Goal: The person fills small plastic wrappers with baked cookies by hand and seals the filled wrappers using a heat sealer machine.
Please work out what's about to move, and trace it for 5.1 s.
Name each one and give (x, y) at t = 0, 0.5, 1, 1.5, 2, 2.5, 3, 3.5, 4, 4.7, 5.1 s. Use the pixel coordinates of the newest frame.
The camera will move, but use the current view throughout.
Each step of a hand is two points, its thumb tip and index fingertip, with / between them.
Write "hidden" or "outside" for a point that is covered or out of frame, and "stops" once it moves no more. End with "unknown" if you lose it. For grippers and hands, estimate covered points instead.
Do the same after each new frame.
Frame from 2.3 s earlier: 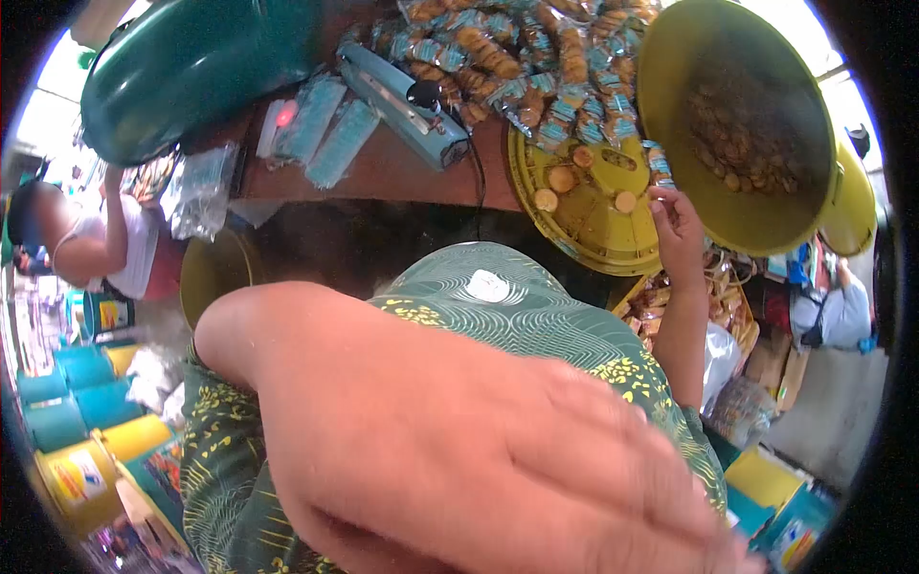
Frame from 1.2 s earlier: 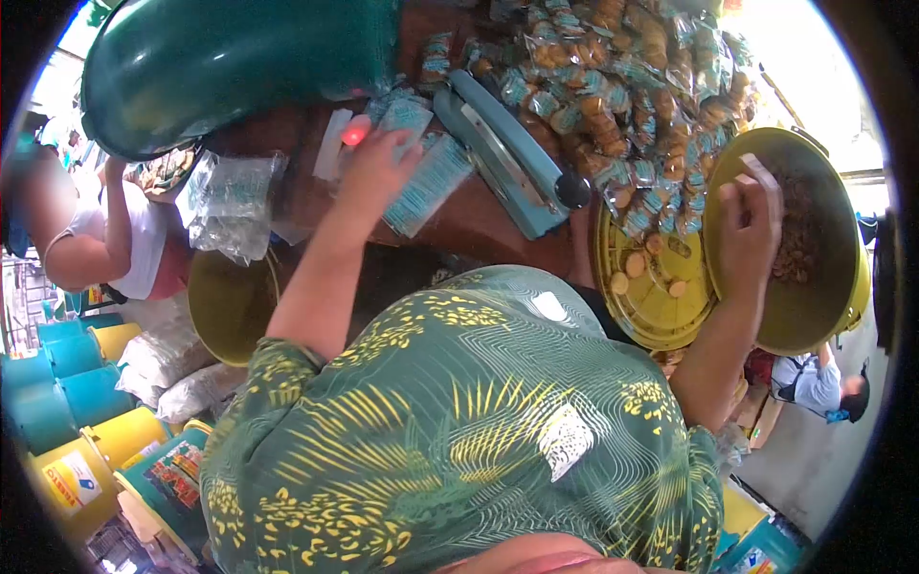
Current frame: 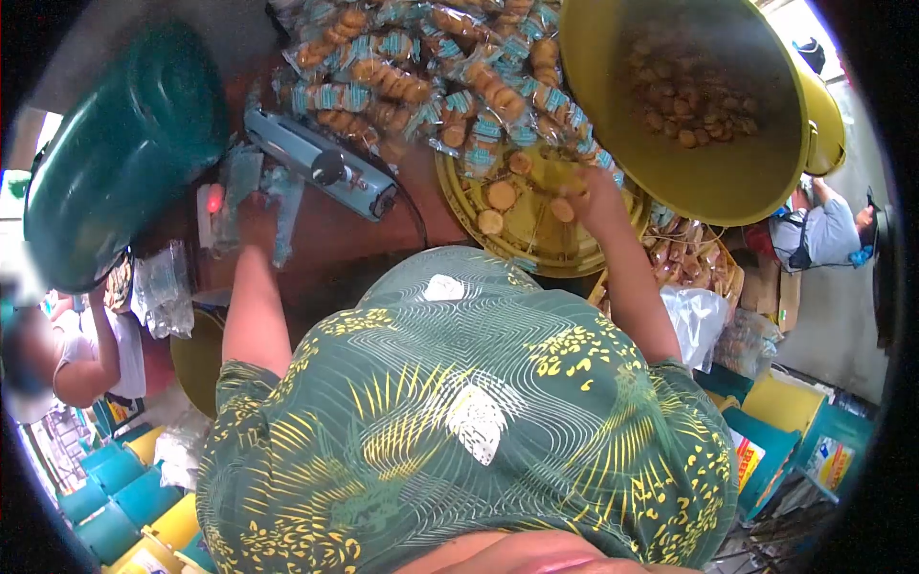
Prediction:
clear cookie wrapper with teal print: (247, 175) (204, 216) (166, 540) (213, 370) (260, 280) (273, 266) (266, 257) (272, 259) (431, 254) (376, 245) (438, 238)
sealed packet of cookies: (592, 155) (592, 107) (561, 165) hidden hidden hidden hidden hidden hidden hidden hidden
round golden cookie: (501, 194) (501, 194) (501, 194) (501, 194) (501, 194) (501, 194) (501, 194) (501, 194) (501, 194) (512, 193) (494, 225)
left hand: (277, 201)/(263, 199) (160, 228)/(171, 216) (122, 534)/(141, 531) (78, 441)/(106, 463) (228, 231)/(243, 247) (234, 210)/(248, 222) (219, 230)/(237, 220) (241, 231)/(249, 224) (422, 252)/(414, 250) (356, 241)/(362, 230) (423, 232)/(429, 218)
right hand: (568, 195)/(577, 169) (592, 134)/(600, 113) (581, 198)/(580, 176) (543, 63)/(540, 29) (583, 498)/(446, 428) (595, 210)/(568, 214) (554, 185)/(534, 194) (528, 199)/(514, 191) (438, 248)/(442, 239) (504, 200)/(510, 183) (497, 228)/(501, 209)

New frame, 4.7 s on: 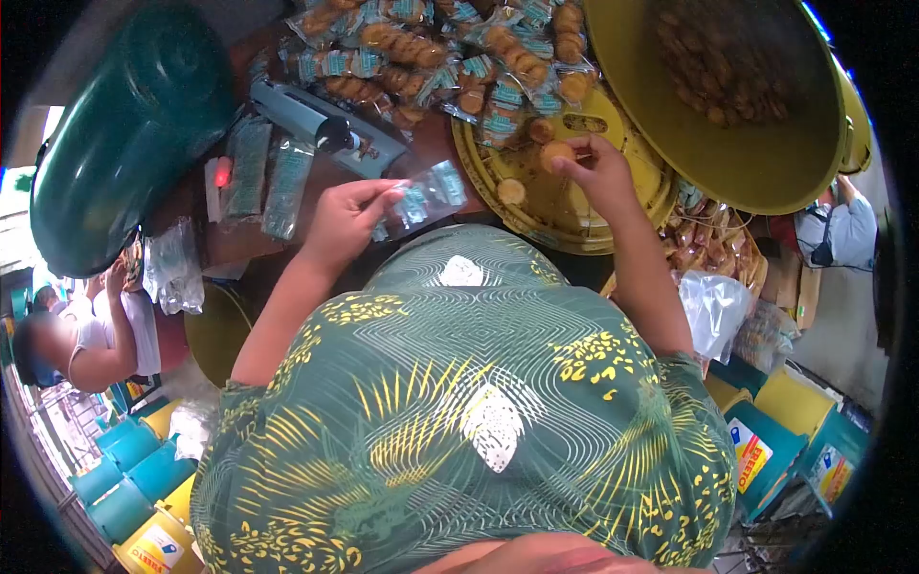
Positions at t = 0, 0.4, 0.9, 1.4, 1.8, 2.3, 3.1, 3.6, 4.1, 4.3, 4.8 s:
clear cookie wrapper with teal print: (419, 201) (487, 195) (456, 195) (449, 191) (459, 191) (447, 189) (455, 200) (478, 184) (487, 188) (480, 181) (456, 154)
round golden cookie: (556, 156) (545, 187) (507, 185) (533, 160) (511, 201) (511, 205) (479, 199) (470, 186) hidden hidden hidden
round golden cookie: (604, 177) (604, 177) (604, 177) (604, 177) (604, 177) (604, 177) (604, 177) (584, 179) (506, 186) hidden hidden
left hand: (398, 196)/(404, 185) (473, 187)/(478, 173) (439, 190)/(453, 169) (431, 183)/(445, 170) (445, 189)/(457, 175) (426, 185)/(441, 173) (463, 215)/(472, 189) (472, 213)/(479, 193) (486, 209)/(488, 182) (488, 215)/(492, 171) (468, 210)/(479, 160)
right hand: (551, 161)/(556, 145) (550, 188)/(553, 169) (517, 177)/(527, 171) (547, 160)/(554, 152) (527, 202)/(529, 186) (522, 201)/(521, 185) (482, 190)/(483, 173) (587, 184)/(595, 171) (519, 189)/(524, 169) (505, 184)/(511, 163) (588, 94)/(602, 66)

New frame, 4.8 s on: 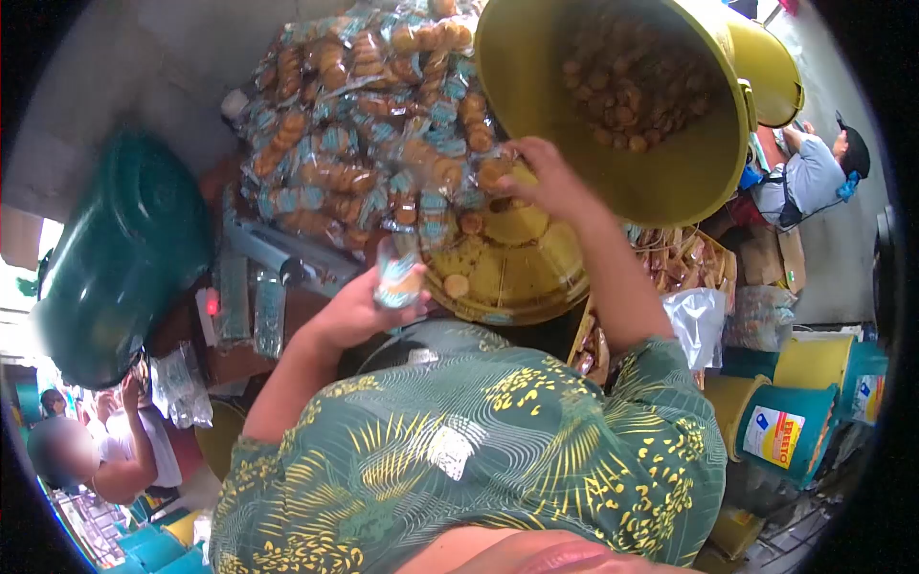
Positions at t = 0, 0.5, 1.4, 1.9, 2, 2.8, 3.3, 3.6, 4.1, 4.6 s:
clear cookie wrapper with teal print: (398, 271) (346, 317) (333, 290) (311, 304) (312, 303) (327, 295) (378, 274) (378, 270) (432, 287) (423, 295)
handful of golden cookies: hidden (610, 119) (493, 226) stops
small stack of golden cookies: hidden hidden (517, 260) (522, 258) (522, 258) (530, 272) (533, 272) (529, 296) (477, 255) (442, 280)
left hand: (416, 317)/(420, 270) (368, 348)/(356, 300) (349, 317)/(344, 275) (329, 325)/(323, 288) (329, 323)/(324, 287) (338, 316)/(339, 278) (386, 301)/(390, 251) (387, 299)/(393, 254) (430, 318)/(450, 275) (435, 323)/(449, 283)
right hand: (504, 180)/(513, 147) (587, 122)/(608, 97) (523, 275)/(526, 243) (530, 274)/(535, 245) (528, 273)/(534, 245) (525, 274)/(535, 254) (527, 280)/(539, 258) (527, 291)/(540, 275) (491, 257)/(492, 244) (443, 282)/(451, 262)

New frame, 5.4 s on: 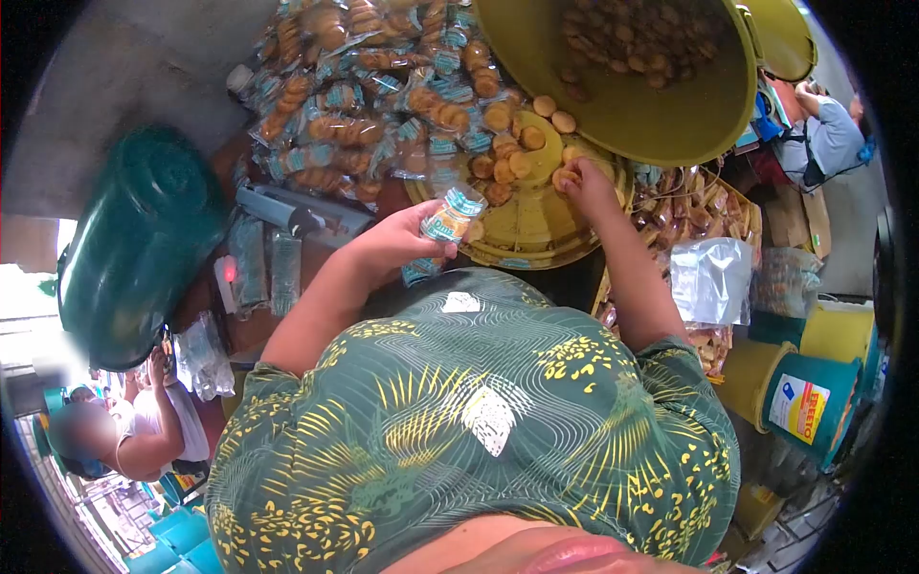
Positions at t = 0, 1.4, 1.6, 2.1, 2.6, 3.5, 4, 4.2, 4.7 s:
clear cookie wrapper with teal print: (448, 224) (418, 208) (420, 199) (394, 289) (344, 255) (326, 254) (323, 296) (225, 159) hidden
small stack of golden cookies: (566, 178) (425, 164) (426, 162) hidden hidden hidden hidden hidden hidden
left hand: (458, 253)/(467, 218) (445, 223)/(450, 180) (443, 218)/(445, 173) (340, 212)/(407, 198) (341, 245)/(352, 239) (321, 216)/(338, 231) (335, 293)/(340, 274) (206, 169)/(219, 148) (308, 250)/(284, 249)
right hand: (563, 181)/(570, 169) (432, 172)/(444, 160) (428, 154)/(442, 144) (427, 216)/(403, 127) (339, 199)/(336, 169) (357, 203)/(341, 197) (328, 217)/(318, 203) (442, 188)/(436, 165) (563, 194)/(569, 166)

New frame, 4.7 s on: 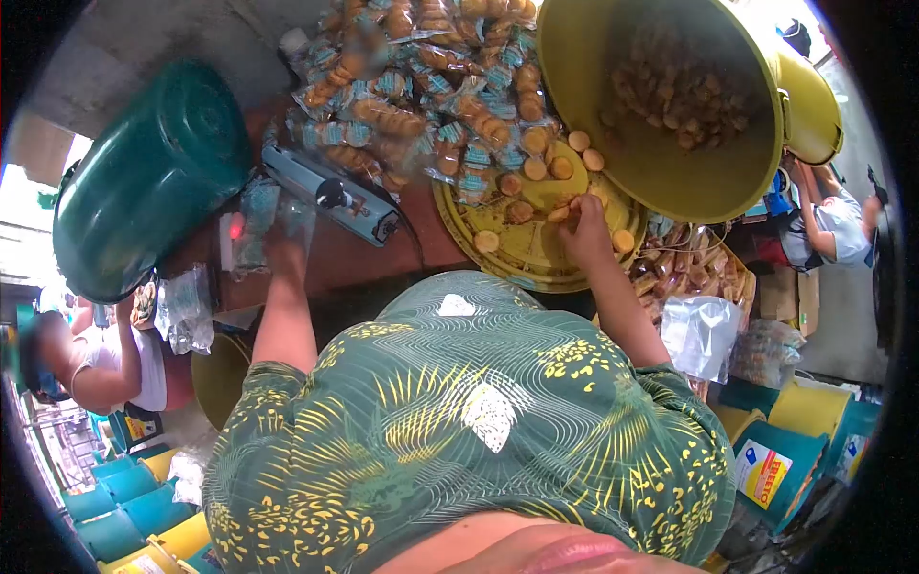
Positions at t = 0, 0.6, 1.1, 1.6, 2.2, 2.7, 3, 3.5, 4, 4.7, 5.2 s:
clear cookie wrapper with teal print: (292, 218) (231, 205) (233, 217) (262, 213) (352, 251) (394, 253) (391, 258) (389, 264) (354, 272) (388, 260) (401, 267)
small stack of golden cookies: (561, 212) (570, 210) (538, 222) (554, 240) (584, 238) (589, 244) (587, 242) (577, 248) (566, 246) stops
left hand: (301, 227)/(278, 220) (230, 198)/(233, 196) (210, 186)/(220, 184) (242, 195)/(242, 192) (331, 233)/(326, 226) (376, 237)/(368, 222) (375, 241)/(368, 227) (373, 245)/(367, 233) (336, 262)/(342, 258) (379, 250)/(380, 236) (388, 256)/(394, 243)
right hand: (562, 228)/(574, 203) (595, 230)/(598, 214) (576, 229)/(589, 211) (568, 245)/(585, 227) (566, 242)/(571, 216) (566, 241)/(569, 220) (565, 238)/(570, 219) (559, 207)/(570, 188) (563, 165)/(571, 143) (575, 171)/(575, 158) (571, 181)/(573, 165)

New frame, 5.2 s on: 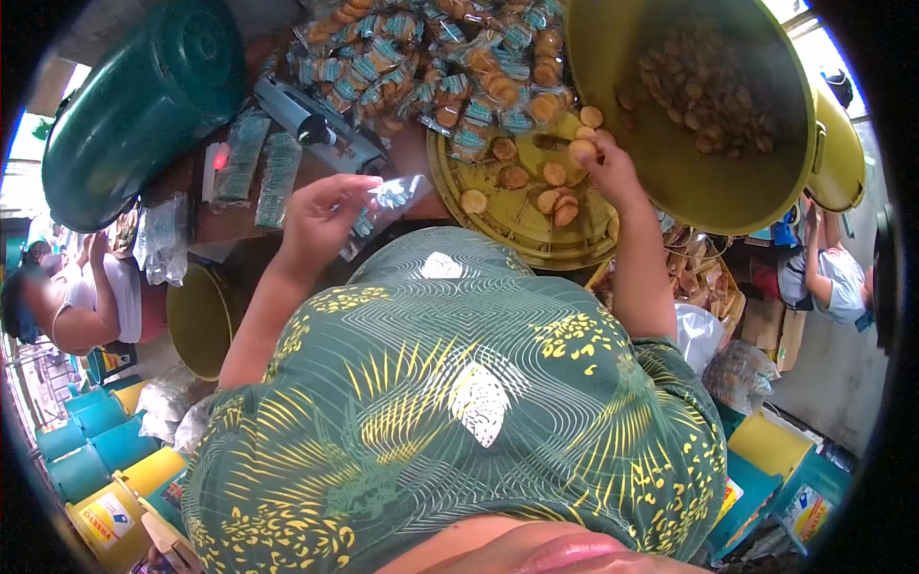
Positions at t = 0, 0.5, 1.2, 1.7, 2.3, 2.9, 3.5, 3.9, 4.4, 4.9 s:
clear cookie wrapper with teal print: (379, 210) (414, 205) (430, 213) (430, 220) (420, 202) (409, 178) (466, 182) (454, 182) (435, 174) (470, 183)
small stack of golden cookies: (582, 152) (567, 184) (566, 199) (493, 189) (479, 154) (435, 147) (470, 185) (458, 184) hidden hidden
round golden cookie: hidden hidden hidden hidden hidden hidden (557, 115) (578, 133) (465, 149) hidden
left hand: (367, 195)/(376, 183) (408, 195)/(414, 179) (424, 201)/(432, 188) (442, 207)/(447, 186) (438, 214)/(463, 182) (432, 187)/(453, 159) (473, 213)/(486, 186) (453, 212)/(475, 176) (440, 202)/(463, 169) (480, 211)/(494, 189)
right hand: (578, 155)/(583, 141) (563, 190)/(562, 176) (567, 202)/(569, 188) (500, 194)/(494, 173) (477, 149)/(474, 137) (441, 153)/(452, 144) (565, 117)/(560, 107) (575, 140)/(584, 125) (465, 145)/(477, 144) (501, 156)/(507, 154)

